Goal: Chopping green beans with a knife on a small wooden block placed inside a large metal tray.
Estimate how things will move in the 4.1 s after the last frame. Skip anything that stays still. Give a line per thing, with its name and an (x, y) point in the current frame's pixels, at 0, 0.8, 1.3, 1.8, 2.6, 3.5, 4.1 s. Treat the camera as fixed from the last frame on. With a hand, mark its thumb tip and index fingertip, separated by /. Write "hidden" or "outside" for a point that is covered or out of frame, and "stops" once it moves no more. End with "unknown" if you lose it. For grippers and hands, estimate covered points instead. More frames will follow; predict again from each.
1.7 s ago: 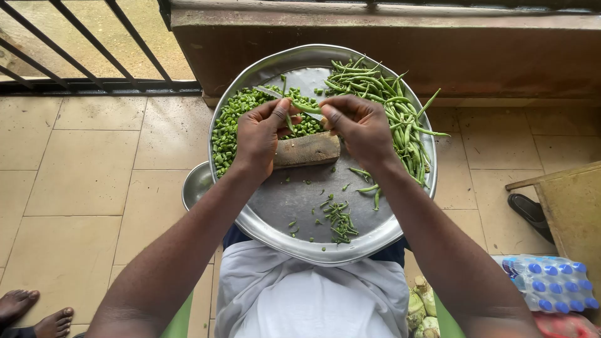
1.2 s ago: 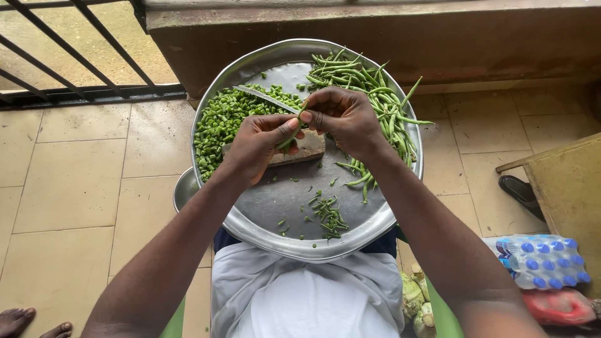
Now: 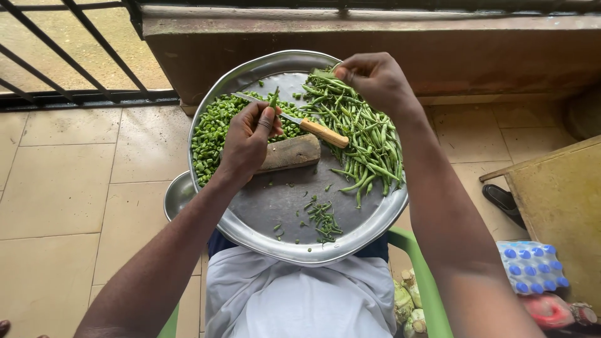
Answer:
bunch of green beans: (272, 105) (295, 133) (293, 127) (265, 110) (267, 113) (291, 136) (290, 147)
left hand: (271, 109)/(281, 116) (295, 125)/(303, 136) (293, 130)/(286, 143) (266, 115)/(275, 123) (266, 112)/(279, 111) (290, 130)/(302, 139) (291, 136)/(306, 144)
right hand: (335, 73)/(334, 74) (305, 122)/(294, 110) (323, 97)/(318, 96) (365, 80)/(370, 82) (278, 134)/(278, 141) (300, 115)/(299, 111) (298, 128)/(295, 123)

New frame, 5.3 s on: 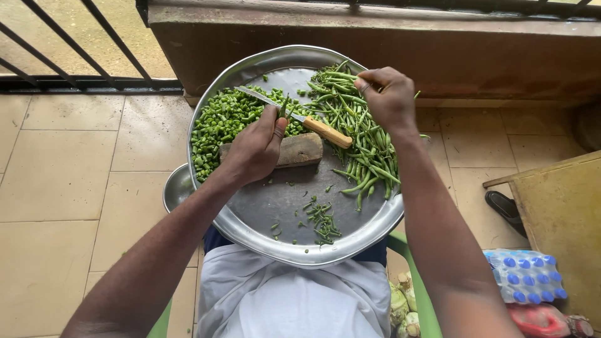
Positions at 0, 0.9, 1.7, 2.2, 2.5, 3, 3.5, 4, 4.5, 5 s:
bunch of green beans: (283, 110) (294, 122) (262, 96) (260, 99) (264, 97) (292, 126) (294, 129) (267, 91) (284, 103) (287, 106)
left hand: (284, 122)/(279, 120) (297, 131)/(290, 128) (268, 102)/(270, 108) (267, 105)/(270, 108) (270, 105)/(277, 109) (293, 135)/(301, 145) (299, 137)/(299, 136) (274, 99)/(276, 109) (291, 110)/(295, 119) (291, 121)/(294, 113)
right hand: (357, 81)/(360, 77) (314, 126)/(312, 127) (329, 85)/(327, 82) (306, 94)/(307, 95) (357, 74)/(355, 71) (299, 140)/(287, 109) (300, 129)/(297, 118) (400, 94)/(419, 97) (347, 84)/(347, 82) (296, 111)/(295, 105)

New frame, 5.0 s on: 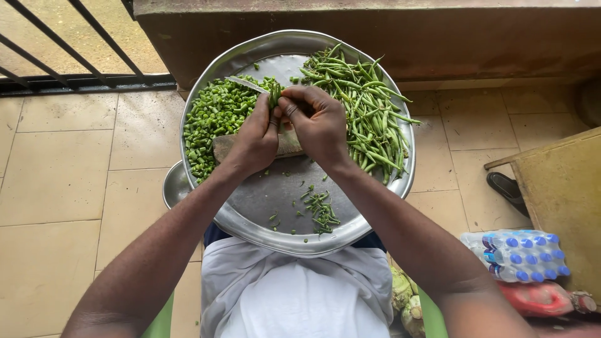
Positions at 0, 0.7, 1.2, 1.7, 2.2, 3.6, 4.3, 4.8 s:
bunch of green beans: (274, 98) (271, 97) (267, 96) (262, 96) (262, 97) (281, 106) (276, 123) (289, 127)
left hand: (279, 113)/(281, 104) (280, 108)/(282, 106) (277, 104)/(279, 100) (266, 96)/(276, 93) (254, 97)/(270, 95) (277, 128)/(277, 101) (281, 125)/(278, 116) (280, 136)/(279, 124)
right hand: (283, 102)/(282, 95) (376, 69)/(373, 68) (340, 68)/(339, 48) (273, 113)/(276, 101) (270, 137)/(261, 118) (279, 120)/(278, 88) (285, 122)/(282, 112) (304, 117)/(301, 110)

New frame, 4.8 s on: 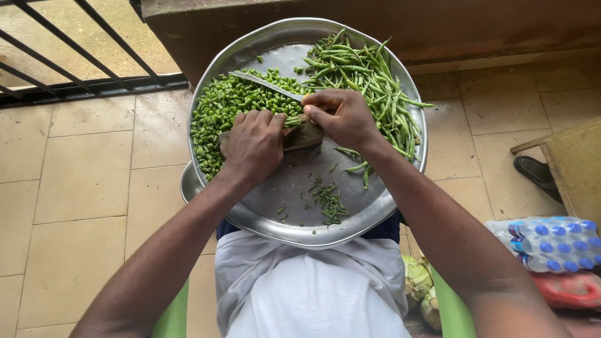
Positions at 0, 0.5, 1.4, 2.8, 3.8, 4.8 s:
knife with wooden handle: (293, 96) (293, 96) (293, 96) (293, 96) (292, 99) (276, 144)
bunch of green beans: (292, 122) (277, 118) (281, 120) (294, 130) stops
left hand: (283, 132)/(282, 120) (279, 125)/(268, 130) (278, 128)/(271, 130) (286, 139)/(291, 122) (290, 133)/(285, 118) (290, 133)/(288, 127)
right hand: (307, 111)/(304, 104) (286, 129)/(288, 116) (289, 148)/(279, 92) (304, 129)/(300, 123) (325, 115)/(337, 113) (315, 177)/(315, 141)

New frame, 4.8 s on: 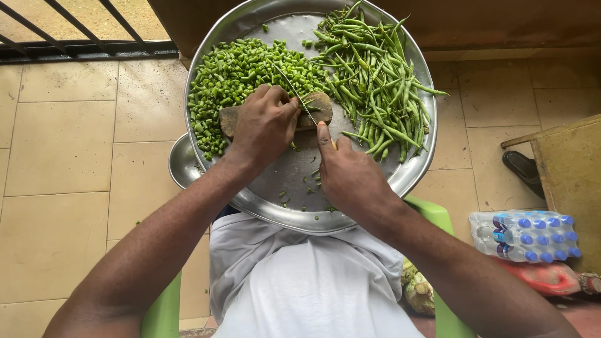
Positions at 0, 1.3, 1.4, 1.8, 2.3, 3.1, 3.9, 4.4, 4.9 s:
knife with wooden handle: (309, 113) (348, 59) (346, 67) stops
right hand: (322, 159)/(324, 122) (359, 82)/(362, 56) (335, 79)/(339, 52) (304, 112)/(299, 99) (309, 108)/(311, 101) (312, 107)/(301, 98) (330, 143)/(328, 142) (313, 118)/(315, 112) (318, 154)/(318, 157)

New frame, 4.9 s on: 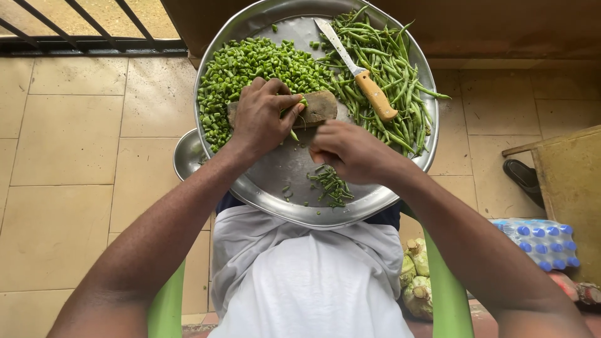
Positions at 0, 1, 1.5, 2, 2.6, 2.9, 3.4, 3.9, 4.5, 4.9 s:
knife with wooden handle: (355, 69) (355, 69) (355, 69) (355, 69) (355, 69) (355, 69) (344, 56) (309, 109) (306, 115) (314, 113)
left hand: (302, 108)/(300, 100) (303, 108)/(299, 101) (302, 109)/(300, 101) (303, 108)/(299, 101) (303, 116)/(300, 99) (284, 116)/(297, 95) (284, 111)/(295, 92) (297, 108)/(295, 100) stops
right hand: (322, 153)/(323, 156) (312, 136)/(321, 131) (315, 133)/(314, 132) (346, 191)/(342, 190) (320, 114)/(320, 107) (314, 102)/(313, 90) (356, 98)/(367, 71) (317, 148)/(320, 116) (320, 164)/(321, 127) (323, 145)/(321, 115)

